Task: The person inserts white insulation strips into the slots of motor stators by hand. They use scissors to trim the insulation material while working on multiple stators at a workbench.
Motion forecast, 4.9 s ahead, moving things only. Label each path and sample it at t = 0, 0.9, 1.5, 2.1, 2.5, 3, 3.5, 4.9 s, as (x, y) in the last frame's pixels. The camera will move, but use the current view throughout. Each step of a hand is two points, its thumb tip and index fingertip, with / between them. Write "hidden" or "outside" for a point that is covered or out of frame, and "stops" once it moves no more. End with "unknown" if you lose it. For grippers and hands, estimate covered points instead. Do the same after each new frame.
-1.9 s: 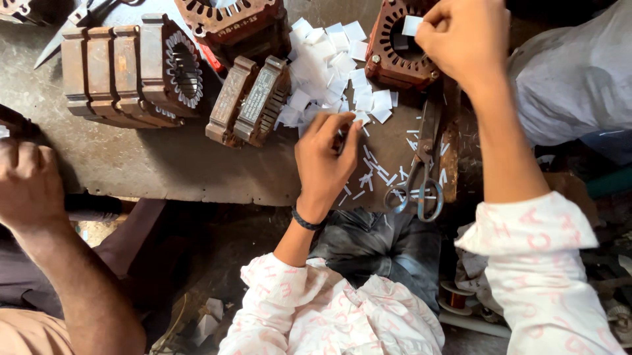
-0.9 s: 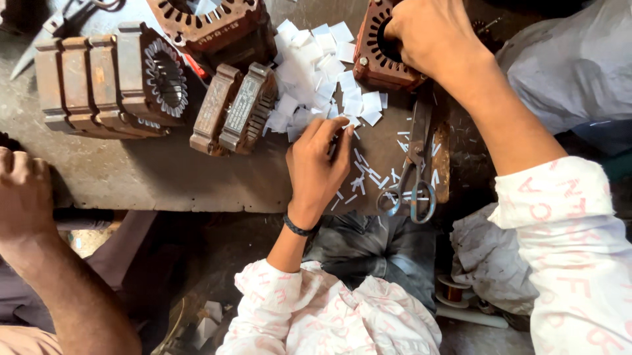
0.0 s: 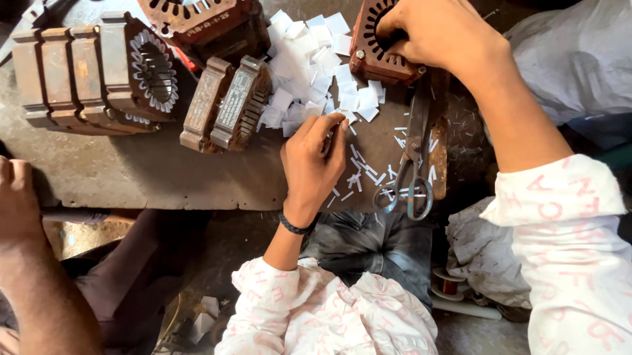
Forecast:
large metal scissors: (412, 158) (412, 158) (412, 158) (412, 158) (412, 158) (412, 158) (419, 161) (376, 217)
white insulation piece: hidden hidden hidden hidden (405, 39) (378, 160) (339, 134) (357, 125)
left hand: (344, 124)/(341, 119) (345, 126)/(342, 121) (344, 126)/(341, 120) (345, 125)/(342, 119) (349, 125)/(348, 113) (368, 158)/(368, 151) (341, 133)/(349, 124) (356, 128)/(362, 109)
right hand: (399, 50)/(383, 34) (393, 47)/(385, 28) (393, 29)/(388, 20) (391, 39)/(391, 36) (408, 35)/(411, 31) (381, 156)/(377, 149) (394, 189)/(430, 172) (377, 272)/(375, 263)

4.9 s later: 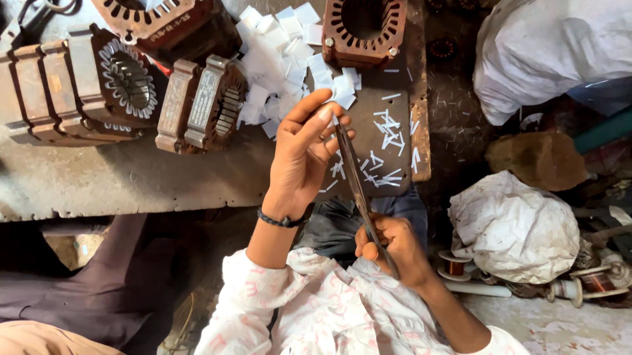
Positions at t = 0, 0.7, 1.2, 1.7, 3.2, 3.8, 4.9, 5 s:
large metal scissors: (361, 202) (366, 194) (371, 193) (359, 195) (392, 185) (390, 190) (357, 201) (357, 198)
white insulation piece: (327, 111) (337, 126) (308, 115) (323, 116) hidden hidden hidden hidden
left hand: (325, 114)/(331, 94) (340, 127)/(345, 110) (309, 116)/(311, 107) (315, 119)/(318, 107) (303, 101)/(302, 87) (330, 201)/(316, 178) (319, 120)/(321, 103) (325, 123)/(327, 105)
right hand: (363, 257)/(365, 248) (358, 240)/(369, 245) (365, 243)/(374, 244) (363, 250)/(365, 242) (382, 223)/(386, 233) (378, 227)/(384, 238) (357, 252)/(360, 243) (358, 252)/(361, 244)

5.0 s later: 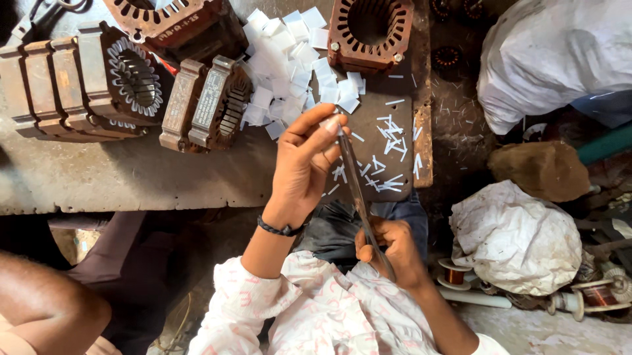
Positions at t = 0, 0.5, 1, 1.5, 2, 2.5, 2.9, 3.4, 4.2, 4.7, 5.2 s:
large metal scissors: (360, 202) (364, 201) (373, 196) (362, 204) (365, 200) (413, 190) (415, 192) (414, 191) (376, 198) stops
white insulation piece: hidden (384, 82) (384, 82) (384, 82) (384, 82) (384, 82) hidden hidden (356, 119) (363, 125) (358, 125)
left hand: (332, 126)/(334, 109) (336, 130)/(341, 117) (327, 128)/(333, 116) (332, 125)/(334, 108) (341, 134)/(345, 118) (376, 126)/(381, 88) (374, 149)/(390, 129) (376, 165)/(400, 139) (342, 118)/(347, 106) (356, 128)/(359, 111) (347, 121)/(347, 118)
right hand: (361, 257)/(363, 249) (357, 240)/(364, 248) (365, 249)/(372, 244) (364, 254)/(366, 248) (357, 238)/(363, 247) (396, 233)/(393, 241) (400, 235)/(393, 241) (398, 233)/(392, 239) (375, 256)/(372, 246) (371, 252)/(371, 244) (364, 240)/(371, 248)

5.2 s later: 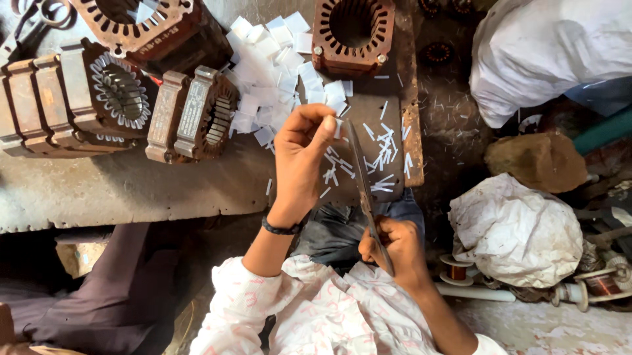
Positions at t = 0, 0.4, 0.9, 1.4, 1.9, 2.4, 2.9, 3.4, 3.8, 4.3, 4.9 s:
large metal scissors: (365, 200) (370, 197) (356, 203) (361, 198) (379, 189) (385, 186) (382, 188) (378, 191) (372, 195) (355, 200) (362, 199)
white insulation piece: (337, 127) (326, 125) (324, 121) (332, 132) hidden hidden hidden hidden hidden hidden hidden
white insulation piece: hidden hidden hidden hidden hidden hidden hidden (313, 108) (323, 117) (326, 115) (341, 126)
left hand: (333, 122)/(334, 118) (320, 126)/(326, 114) (323, 125)/(325, 108) (335, 136)/(337, 118) (305, 105)/(302, 93) (323, 114)/(314, 88) (316, 111)/(305, 89) (307, 106)/(315, 95) (315, 118)/(323, 103) (326, 118)/(329, 100) (343, 129)/(347, 112)
right hand: (359, 240)/(367, 248) (361, 247)/(369, 245) (359, 255)/(362, 248) (355, 234)/(363, 243) (371, 232)/(376, 238) (377, 229)/(380, 238) (376, 231)/(378, 240) (371, 234)/(375, 241) (365, 244)/(371, 243) (355, 251)/(360, 248) (353, 247)/(362, 243)

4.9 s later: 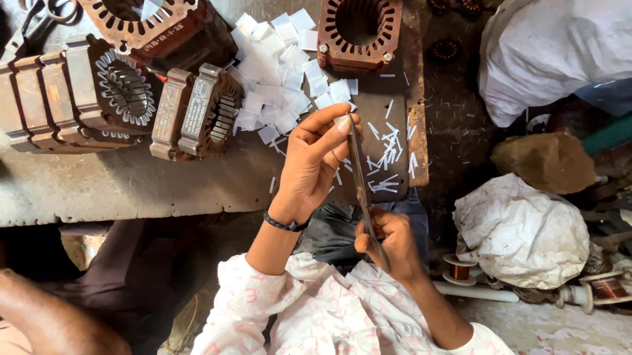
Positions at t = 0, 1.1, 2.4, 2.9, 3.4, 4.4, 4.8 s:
large metal scissors: (362, 195) (369, 191) (360, 197) (363, 195) (364, 193) (379, 189) (361, 195)
white insulation piece: hidden (330, 118) (336, 115) (344, 123) (332, 115) hidden hidden
left hand: (344, 126)/(347, 108) (324, 116)/(329, 104) (337, 119)/(339, 101) (344, 127)/(348, 111) (325, 117)/(326, 99) (327, 114)/(334, 105) (321, 119)/(326, 106)
right hand: (354, 243)/(363, 239) (362, 245)/(368, 239) (358, 250)/(361, 243) (355, 244)/(363, 242) (359, 233)/(365, 240) (367, 228)/(374, 238) (358, 248)/(365, 242)

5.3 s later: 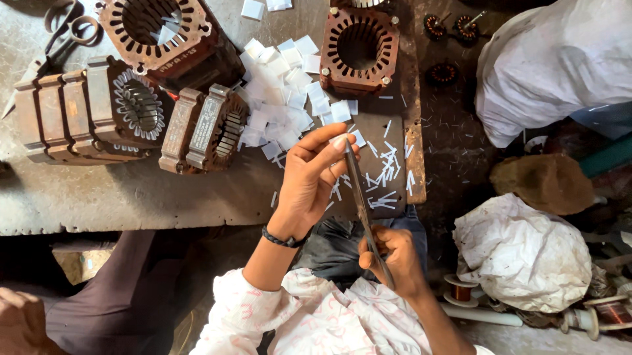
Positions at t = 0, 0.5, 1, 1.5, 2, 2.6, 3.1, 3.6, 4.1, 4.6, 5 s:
large metal scissors: (362, 212) (362, 210) (367, 213) (362, 212) (374, 206) (393, 200) (381, 202) (360, 212) (365, 211) (374, 205) (367, 210)
white insulation piece: (358, 138) (358, 138) (358, 138) (358, 138) (358, 138) (351, 142) (343, 139) (336, 136) (346, 147) (332, 135) (338, 141)
left hand: (339, 145)/(344, 129) (324, 135)/(326, 131) (328, 141)/(334, 128) (339, 142)/(343, 125) (310, 126)/(312, 109) (362, 152)/(367, 136) (338, 138)/(347, 127) (332, 135)/(335, 119) (349, 147)/(353, 132) (325, 130)/(329, 124) (331, 137)/(336, 124)
right hand: (361, 264)/(366, 258) (357, 252)/(365, 259) (364, 266)/(369, 258) (362, 265)/(367, 257) (365, 245)/(372, 253) (377, 239)/(383, 249) (367, 247)/(376, 252) (357, 263)/(363, 257) (358, 249)/(364, 257) (366, 247)/(373, 253) (361, 261)/(369, 257)

